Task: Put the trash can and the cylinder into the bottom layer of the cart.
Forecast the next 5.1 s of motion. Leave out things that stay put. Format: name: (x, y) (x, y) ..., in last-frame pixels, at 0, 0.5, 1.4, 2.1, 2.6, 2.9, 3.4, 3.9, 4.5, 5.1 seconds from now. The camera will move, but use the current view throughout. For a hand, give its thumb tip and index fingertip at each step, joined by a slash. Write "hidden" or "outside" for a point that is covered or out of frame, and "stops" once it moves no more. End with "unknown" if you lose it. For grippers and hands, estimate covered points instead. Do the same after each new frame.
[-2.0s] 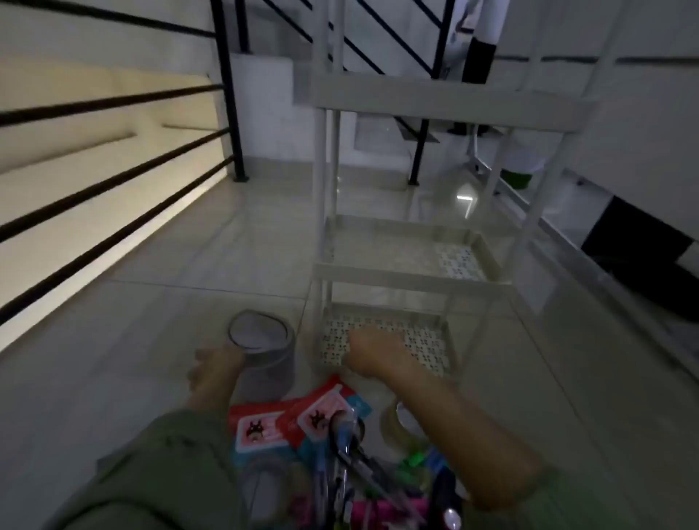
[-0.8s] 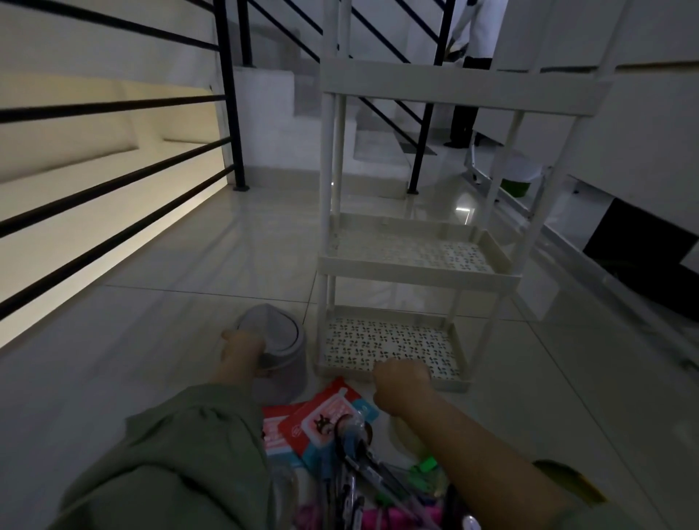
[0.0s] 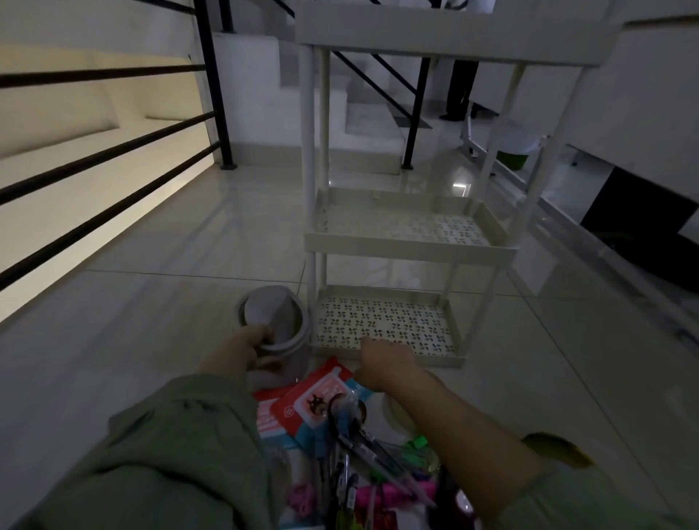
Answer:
small gray swing-lid trash can: (275, 334) (314, 356) (350, 298) (342, 299) stops
red-lidded KIG cylinder tub: hidden hidden hidden hidden outside outside outside outside (413, 320) (402, 315)
left hand: (273, 344)/(278, 345) (276, 343)/(280, 346) (337, 345)/(329, 328) (342, 353)/(334, 348) (391, 473)/(384, 449) unknown
right hand: (352, 367)/(363, 347) (318, 355)/(329, 357) (353, 304)/(360, 310) (346, 337)/(357, 345) (393, 452)/(395, 459) outside outside (378, 499)/(376, 506) (435, 324)/(431, 320) (429, 315)/(427, 305)

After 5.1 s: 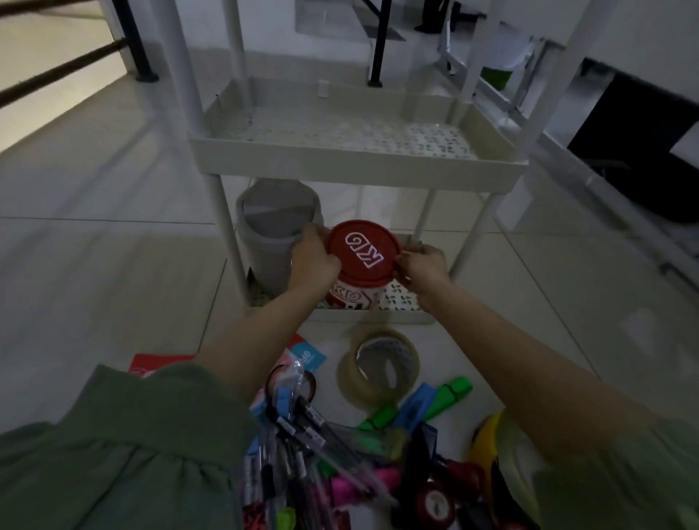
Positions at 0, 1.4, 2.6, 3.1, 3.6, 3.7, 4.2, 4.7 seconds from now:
red-lidded KIG cylinder tub: (359, 262) (358, 281) stops
yellow and black striped tape roll: (505, 467) (505, 467) (449, 287) (428, 258) (409, 265) (405, 264) (415, 278) (415, 278)
clear packing tape roll: (381, 366) (381, 366) (381, 366) (381, 366) (381, 366) (381, 366) (371, 379) (440, 226)
left hand: (327, 256)/(325, 237) (419, 336)/(418, 320) (373, 324)/(373, 284) (340, 305)/(349, 255) (345, 325)/(346, 261) (346, 324)/(353, 265) (364, 380)/(373, 359) (427, 209)/(413, 200)
right hand: (396, 261)/(393, 249) (439, 379)/(446, 334) (460, 276)/(458, 273) (430, 241)/(425, 249) (418, 251)/(430, 231) (401, 260)/(412, 218) (396, 398)/(378, 349) (402, 251)/(414, 185)

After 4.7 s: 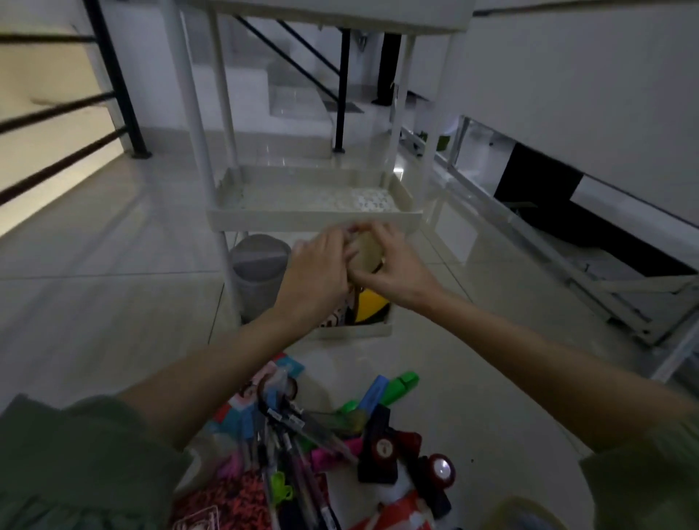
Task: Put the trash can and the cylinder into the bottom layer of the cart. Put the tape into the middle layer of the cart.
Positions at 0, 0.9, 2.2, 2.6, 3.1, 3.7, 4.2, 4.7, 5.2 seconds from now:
clear packing tape roll: (364, 251) (369, 195) (381, 207) stops
clear packing tape roll: (204, 458) (204, 458) (204, 458) (204, 458) (204, 458) (204, 458) (169, 471) (243, 229) (313, 204)
white three-tier plastic cart: (315, 202) (315, 202) (312, 203) (308, 205) (316, 218) stops
left hand: (351, 242)/(347, 238) (255, 232)/(245, 220) (247, 224)/(212, 199) (229, 232)/(219, 249) (230, 240)/(211, 255) outside/(295, 466) (175, 498)/(188, 466) (257, 248)/(259, 229) (292, 243)/(300, 230)
right hand: (341, 266)/(347, 229) (362, 203)/(381, 187) (400, 213)/(407, 225) (397, 220)/(399, 232) (405, 230)/(413, 242) (354, 514)/(324, 443) (297, 516)/(269, 452) (255, 247)/(262, 197) (363, 233)/(374, 209)

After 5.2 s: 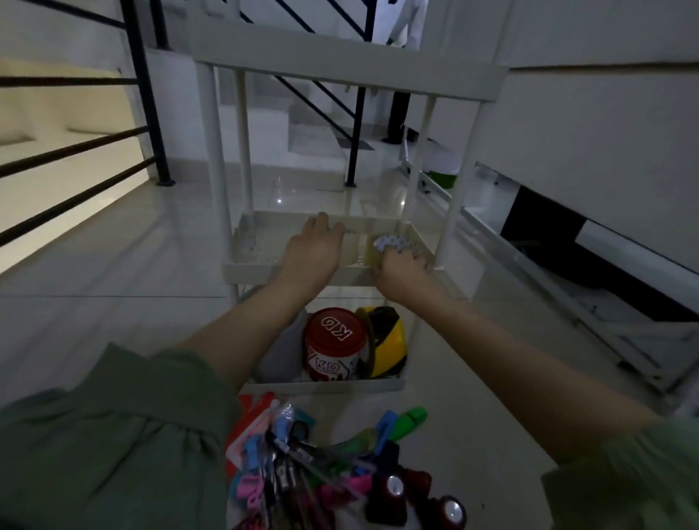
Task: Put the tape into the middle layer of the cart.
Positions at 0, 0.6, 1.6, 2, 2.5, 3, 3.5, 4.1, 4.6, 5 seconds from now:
clear packing tape roll: (391, 248) (348, 243) (334, 250) stops
clear packing tape roll: (333, 243) (289, 239) (280, 247) (280, 247) (280, 247) (285, 239) (282, 241) (271, 238) (265, 241) (265, 241)
clear packing tape roll: hidden hidden outside (188, 374) (379, 208) (404, 236) (397, 240) (384, 246) (391, 252) (391, 252)
left hand: (312, 278)/(320, 266) (299, 264)/(305, 246) outside unknown
right hand: (378, 271)/(389, 249) (319, 274)/(345, 242) outside/(159, 528) (189, 388)/(191, 311) (361, 222)/(385, 211) (395, 241)/(407, 224) (397, 242)/(400, 233) (369, 257)/(384, 255) (386, 318)/(396, 275) outside/(491, 486)

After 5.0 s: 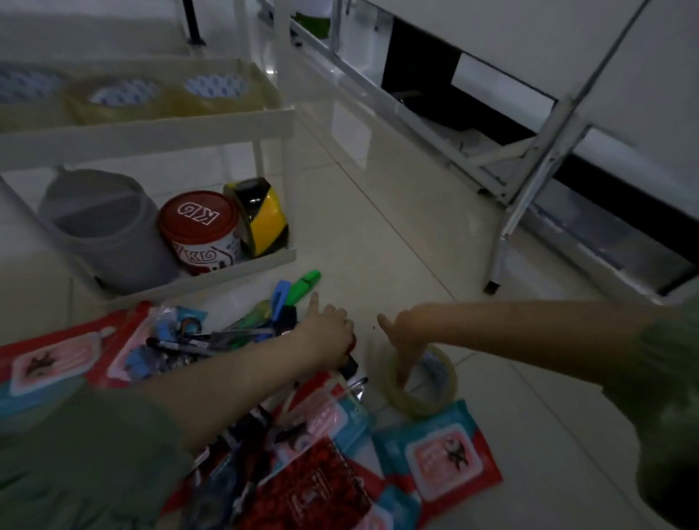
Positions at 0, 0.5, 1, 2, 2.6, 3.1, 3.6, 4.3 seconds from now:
clear packing tape roll: (422, 380) (418, 388) (361, 229) (106, 12) (131, 53) (145, 62) (159, 67) (159, 67)
left hand: (347, 351)/(344, 319) (341, 354)/(350, 304) (356, 227)/(313, 143) outside (104, 79)/(106, 84) (100, 71)/(107, 85) (122, 128)/(109, 129) (189, 393)/(190, 346)
right hand: (394, 382)/(378, 311) (388, 409)/(378, 325) (314, 234)/(341, 183) (123, 41)/outside (147, 43)/(152, 37) (160, 59)/(179, 95) (140, 111)/(145, 77) (275, 366)/(243, 328)

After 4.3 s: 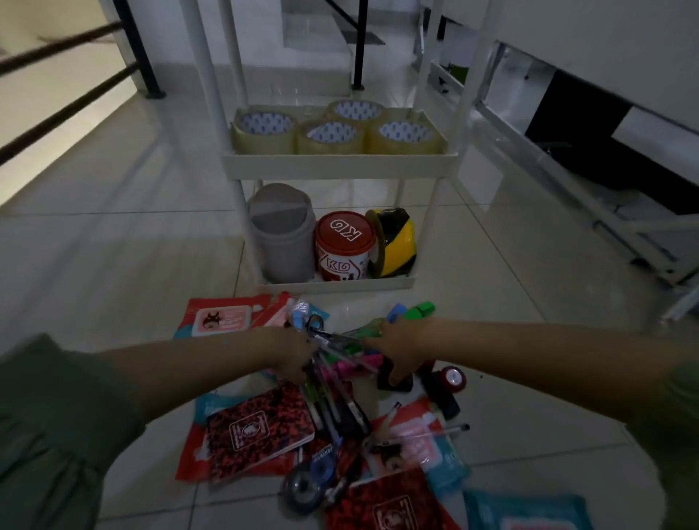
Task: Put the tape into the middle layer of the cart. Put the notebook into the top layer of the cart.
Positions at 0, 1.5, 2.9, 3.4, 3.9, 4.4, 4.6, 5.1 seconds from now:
red and black patterned notebook: (257, 431) (276, 387) (472, 379) (437, 344) (454, 321) (424, 385) (473, 390) (494, 401)
red and black patterned notebook: hidden hidden (398, 451) (325, 347) (347, 350) (366, 349) (417, 380) hidden
red and black patterned notebook: (388, 505) (388, 505) (388, 505) (388, 505) (388, 505) (388, 505) (388, 505) outside
left hand: (310, 377)/(315, 338) (267, 420)/(260, 344) (418, 422)/(423, 409) (338, 368)/(347, 341) (328, 311)/(339, 309) (356, 334)/(382, 360) (361, 492)/(356, 468) outside/(381, 501)
right hand: (387, 379)/(362, 336) (267, 396)/(267, 384) (463, 381)/(449, 377) (435, 341)/(417, 321) (436, 306)/(422, 301) (406, 376)/(390, 368) (448, 366)/(435, 368) (480, 378)/(466, 377)

